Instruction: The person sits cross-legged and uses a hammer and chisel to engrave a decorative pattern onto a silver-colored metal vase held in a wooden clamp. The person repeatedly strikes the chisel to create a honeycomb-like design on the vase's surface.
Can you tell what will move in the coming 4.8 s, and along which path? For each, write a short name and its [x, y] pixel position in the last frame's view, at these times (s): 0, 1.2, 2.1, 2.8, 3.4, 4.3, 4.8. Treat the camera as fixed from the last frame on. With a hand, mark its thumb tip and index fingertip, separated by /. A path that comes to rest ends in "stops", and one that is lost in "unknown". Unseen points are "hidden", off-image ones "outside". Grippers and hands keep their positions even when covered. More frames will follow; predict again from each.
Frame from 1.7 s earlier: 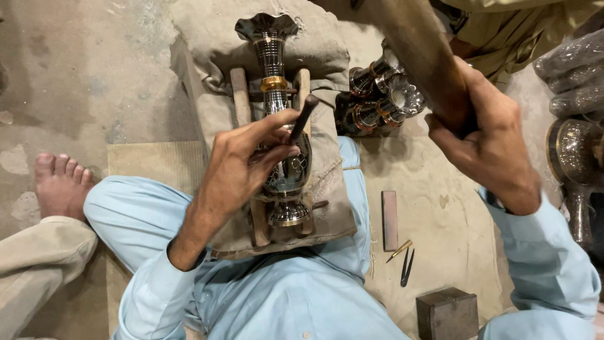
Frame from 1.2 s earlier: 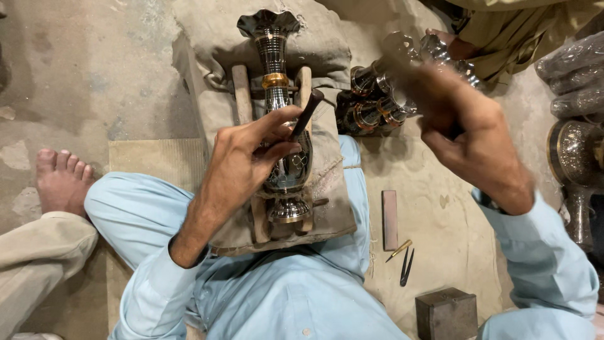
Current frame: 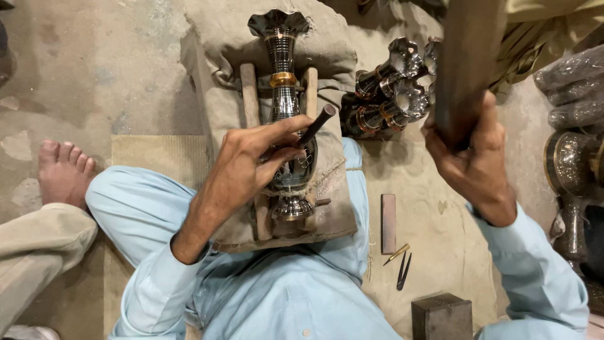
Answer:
dark metal chisel: [311, 129] [315, 148] [257, 134] [277, 131] [290, 122] [294, 127] [312, 140]
flat wooden mallet stick: [467, 71] [452, 98] [393, 65] [418, 72] [409, 76] [427, 70] [461, 100]
left hand: [296, 152]/[309, 116] [294, 161]/[318, 133] [276, 156]/[251, 128] [285, 149]/[267, 113] [289, 148]/[285, 111] [290, 151]/[288, 117] [289, 157]/[311, 126]
right hand: [437, 127]/[434, 88] [433, 121]/[429, 92] [392, 60]/[334, 33] [430, 86]/[398, 40] [442, 101]/[423, 45] [430, 118]/[420, 69] [428, 136]/[431, 105]

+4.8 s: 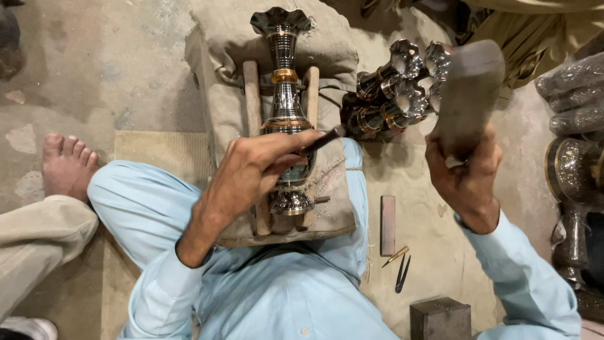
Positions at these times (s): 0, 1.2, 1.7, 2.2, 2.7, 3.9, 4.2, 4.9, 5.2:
dark metal chisel: [318, 143] [297, 126] [278, 127] [278, 127] [280, 128] [311, 133] [318, 144] [308, 141] [274, 140]
flat wooden mallet stick: [465, 106] [405, 72] [396, 83] [388, 81] [418, 114] [394, 118] [386, 147] [412, 131] [406, 103]
left hand: [295, 159]/[318, 129] [293, 150]/[290, 116] [285, 149]/[272, 118] [287, 151]/[273, 121] [290, 152]/[275, 118] [294, 154]/[302, 122] [298, 163]/[318, 133] [294, 161]/[303, 129] [285, 154]/[275, 123]
right hand: [432, 141]/[436, 110] [429, 107]/[410, 61] [438, 107]/[427, 43] [432, 111]/[414, 67] [422, 123]/[397, 81] [415, 159]/[420, 110] [410, 176]/[424, 136] [420, 171]/[433, 131] [424, 132]/[423, 92]

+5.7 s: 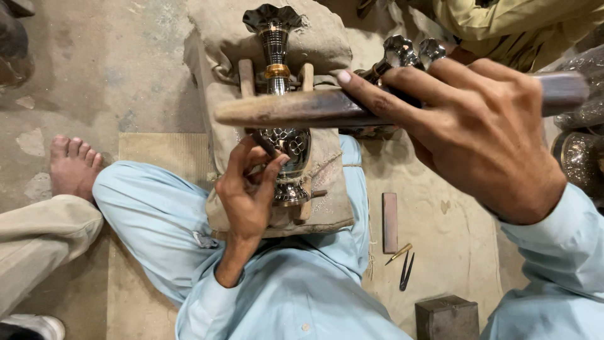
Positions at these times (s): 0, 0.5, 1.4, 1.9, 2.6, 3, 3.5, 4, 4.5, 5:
dark metal chisel: [267, 146] [260, 153] [265, 140] [267, 139] [276, 141] [280, 143] [275, 149] [272, 150] [271, 158] [285, 150]
flat wooden mallet stick: [401, 104] [378, 114] [371, 101] [387, 112] [395, 119] [390, 125] [388, 135] [398, 130] [401, 139] [391, 136]
left hand: [281, 152]/[258, 127] [279, 157]/[254, 134] [285, 148]/[263, 118] [285, 148]/[260, 118] [286, 150]/[273, 121] [283, 154]/[286, 121] [282, 153]/[271, 126] [289, 154]/[267, 126] [283, 157]/[265, 138] [291, 155]/[285, 125]
right hand: [389, 105]/[349, 73] [404, 114]/[357, 84] [406, 123]/[383, 77] [404, 119]/[372, 76] [402, 129]/[389, 93] [417, 142]/[401, 100] [415, 141]/[400, 108] [410, 139]/[381, 104] [417, 141]/[391, 112] [419, 143]/[403, 110]

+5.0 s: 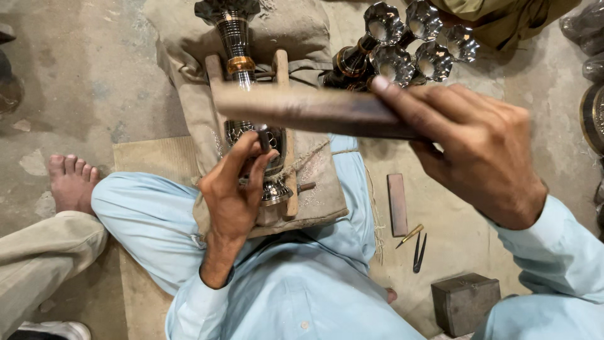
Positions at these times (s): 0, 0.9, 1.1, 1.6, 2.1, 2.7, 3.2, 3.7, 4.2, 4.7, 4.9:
dark metal chisel: [264, 143] [274, 143] [269, 148] [270, 150] [281, 138] [305, 131] [281, 104] [230, 97] [270, 110] [268, 106] [263, 100]
flat wooden mallet stick: [373, 116] [386, 121] [383, 128] [396, 132] [391, 120] [387, 129] [389, 151] [395, 129] [378, 93] [387, 57] [381, 44]
left hand: [273, 146]/[258, 116] [277, 147]/[269, 122] [276, 148]/[263, 126] [282, 150]/[265, 129] [284, 154]/[271, 127] [292, 153]/[298, 119] [269, 128]/[275, 95] [244, 127]/[226, 87] [264, 136]/[264, 94] [268, 131]/[261, 89] [266, 130]/[255, 87]
right hand: [409, 120]/[379, 85] [421, 124]/[402, 101] [419, 126]/[394, 105] [423, 129]/[405, 107] [426, 125]/[412, 97] [415, 151]/[416, 107] [395, 182]/[408, 144] [356, 163]/[365, 133] [407, 122]/[393, 70] [417, 79]/[383, 19] [402, 61]/[365, 6]

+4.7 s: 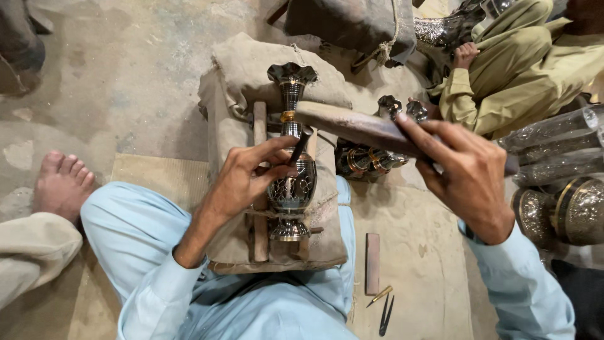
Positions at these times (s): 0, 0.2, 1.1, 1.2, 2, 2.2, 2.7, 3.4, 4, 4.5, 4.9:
dark metal chisel: [297, 150] [295, 145] [250, 154] [251, 153] [250, 154] [252, 153] [246, 158] [274, 131] [269, 134] stops
flat wooden mallet stick: [401, 138] [398, 128] [341, 86] [384, 84] [314, 81] [365, 83] [390, 83] [400, 109] [380, 82] [391, 89] [393, 95]
left hand: [291, 170]/[296, 136] [290, 169]/[292, 133] [275, 170]/[252, 150] [274, 169]/[251, 148] [273, 171]/[251, 149] [272, 171]/[252, 145] [269, 172]/[246, 152] [285, 158]/[268, 125] stops
right hand: [417, 157]/[406, 114] [409, 143]/[395, 102] [356, 98]/[309, 64] [352, 94]/[305, 68] [343, 94]/[300, 59] [343, 89]/[298, 61] [333, 88]/[290, 63] [415, 139]/[423, 109] [406, 108]/[387, 56] [394, 100]/[355, 60] [399, 102]/[361, 57]

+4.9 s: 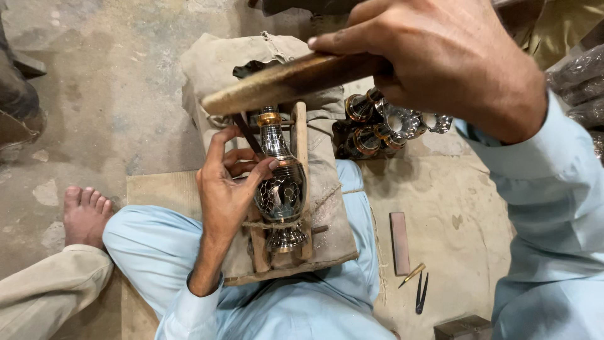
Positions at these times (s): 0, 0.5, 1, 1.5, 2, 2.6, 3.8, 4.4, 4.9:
dark metal chisel: [249, 138] [279, 132] [287, 134] [270, 135] [271, 139] [283, 137] [329, 153] [293, 146] [291, 127]
flat wooden mallet stick: [368, 62] [389, 85] [391, 91] [400, 105] [356, 71] [347, 70] [384, 158] [378, 168] [392, 98]
left hand: [271, 159]/[244, 126] [281, 162]/[274, 122] [281, 164]/[283, 123] [287, 160]/[265, 125] [288, 162]/[266, 128] [293, 160]/[276, 125] [313, 174]/[336, 143] [305, 165]/[312, 128] [293, 160]/[287, 119]
right hand: [379, 68]/[318, 26] [409, 104]/[374, 51] [414, 121]/[399, 69] [420, 123]/[402, 79] [404, 96]/[383, 43] [393, 108]/[366, 60] [387, 195]/[388, 170] [385, 200]/[392, 171] [406, 152]/[401, 102]

